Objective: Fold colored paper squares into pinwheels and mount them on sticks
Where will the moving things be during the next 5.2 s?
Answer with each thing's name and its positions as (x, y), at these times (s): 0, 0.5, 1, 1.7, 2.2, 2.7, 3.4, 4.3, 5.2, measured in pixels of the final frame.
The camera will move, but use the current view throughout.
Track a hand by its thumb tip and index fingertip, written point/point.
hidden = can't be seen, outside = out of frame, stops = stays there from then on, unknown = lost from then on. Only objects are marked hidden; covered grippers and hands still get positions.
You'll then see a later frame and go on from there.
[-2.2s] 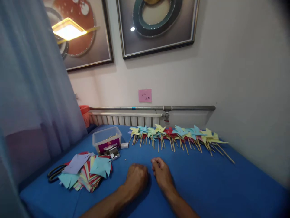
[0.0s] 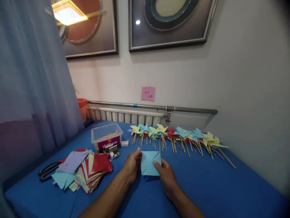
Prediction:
light blue pinwheel paper: (151, 163) (151, 163) (152, 164) (156, 164) (156, 163) (152, 165) (151, 165) (152, 169) (153, 169)
left hand: (142, 146)/(143, 154) (149, 156)/(146, 158) (149, 157)/(146, 158) (148, 162)/(150, 163) (148, 163)/(152, 164) (151, 161)/(147, 163) (150, 161)/(145, 163) (151, 165)/(146, 166) (150, 165)/(147, 167)

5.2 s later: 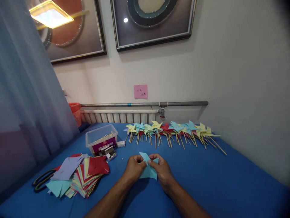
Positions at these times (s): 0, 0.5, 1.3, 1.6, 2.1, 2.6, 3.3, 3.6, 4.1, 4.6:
light blue pinwheel paper: (148, 166) (148, 166) (147, 165) (147, 165) (141, 158) (145, 162) (146, 164) (146, 164) (146, 164) (141, 158)
left hand: (146, 162)/(143, 164) (147, 161)/(142, 163) (147, 160)/(142, 163) (147, 160)/(142, 163) (140, 155)/(136, 157) (146, 157)/(139, 160) (148, 158)/(141, 162) (148, 157)/(144, 161) (148, 160)/(142, 162) (140, 155)/(136, 156)
right hand: (147, 159)/(150, 158) (148, 161)/(149, 157) (147, 160)/(149, 157) (147, 160)/(149, 158) (148, 157)/(145, 155) (146, 158)/(147, 153) (146, 158)/(149, 154) (147, 158)/(149, 154) (146, 159)/(148, 154) (144, 167)/(144, 154)

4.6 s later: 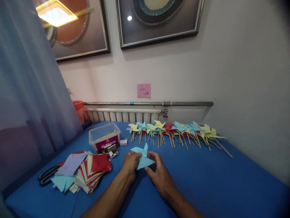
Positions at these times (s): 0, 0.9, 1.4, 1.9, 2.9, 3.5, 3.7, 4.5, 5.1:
light blue pinwheel paper: (143, 157) (146, 157) (146, 157) (149, 161) (150, 162) (149, 162) (155, 157) stops
left hand: (142, 154)/(138, 155) (147, 156)/(142, 159) (147, 156)/(142, 159) (149, 159)/(145, 160) (148, 157)/(144, 161) (151, 160)/(146, 162) (137, 148)/(135, 151) (131, 159)/(135, 159) (133, 159)/(134, 161)
right hand: (147, 166)/(147, 153) (149, 159)/(149, 164) (149, 157)/(150, 162) (148, 160)/(147, 157) (150, 160)/(148, 160) (149, 159)/(148, 160) (154, 155)/(154, 158) stops

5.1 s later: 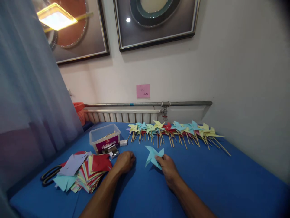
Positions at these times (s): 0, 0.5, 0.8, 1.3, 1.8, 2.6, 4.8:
left hand: (133, 159)/(134, 161) (147, 156)/(146, 159) (147, 159)/(148, 160) (147, 158)/(148, 161) (147, 159)/(148, 160) (147, 158)/(147, 158) (131, 146)/(133, 147)
right hand: (154, 155)/(153, 156) (151, 155)/(150, 156) (149, 156)/(148, 156) (148, 157)/(147, 155) (148, 157)/(147, 156) (148, 156)/(147, 156) (152, 157)/(152, 156)

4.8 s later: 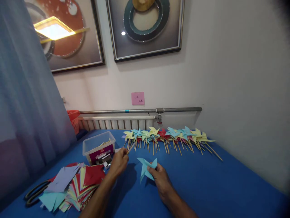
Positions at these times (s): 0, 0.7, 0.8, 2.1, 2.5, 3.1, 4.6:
thin wooden stick: (130, 149) (141, 167) (142, 169) (142, 169) (142, 169) (142, 169) hidden
left hand: (125, 154)/(128, 155) (139, 168)/(142, 172) (140, 170)/(144, 175) stops

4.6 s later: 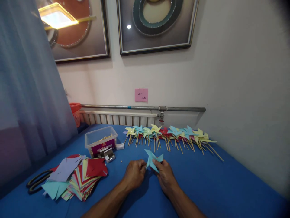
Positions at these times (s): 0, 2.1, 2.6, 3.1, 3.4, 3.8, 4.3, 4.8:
light blue pinwheel paper: (154, 160) (158, 156) (153, 150) (149, 146) (149, 145) (151, 148) (151, 148) (150, 146)
thin wooden stick: hidden (147, 164) (144, 160) (143, 157) stops
left hand: (144, 166)/(146, 171) (141, 167)/(143, 169) (139, 164)/(141, 165) stops
right hand: (151, 158)/(154, 159) (157, 154)/(158, 155) (158, 152)/(158, 155) (152, 155)/(151, 156) (152, 155)/(152, 154) (161, 152)/(161, 149) (161, 151)/(162, 155) (155, 154)/(157, 160)

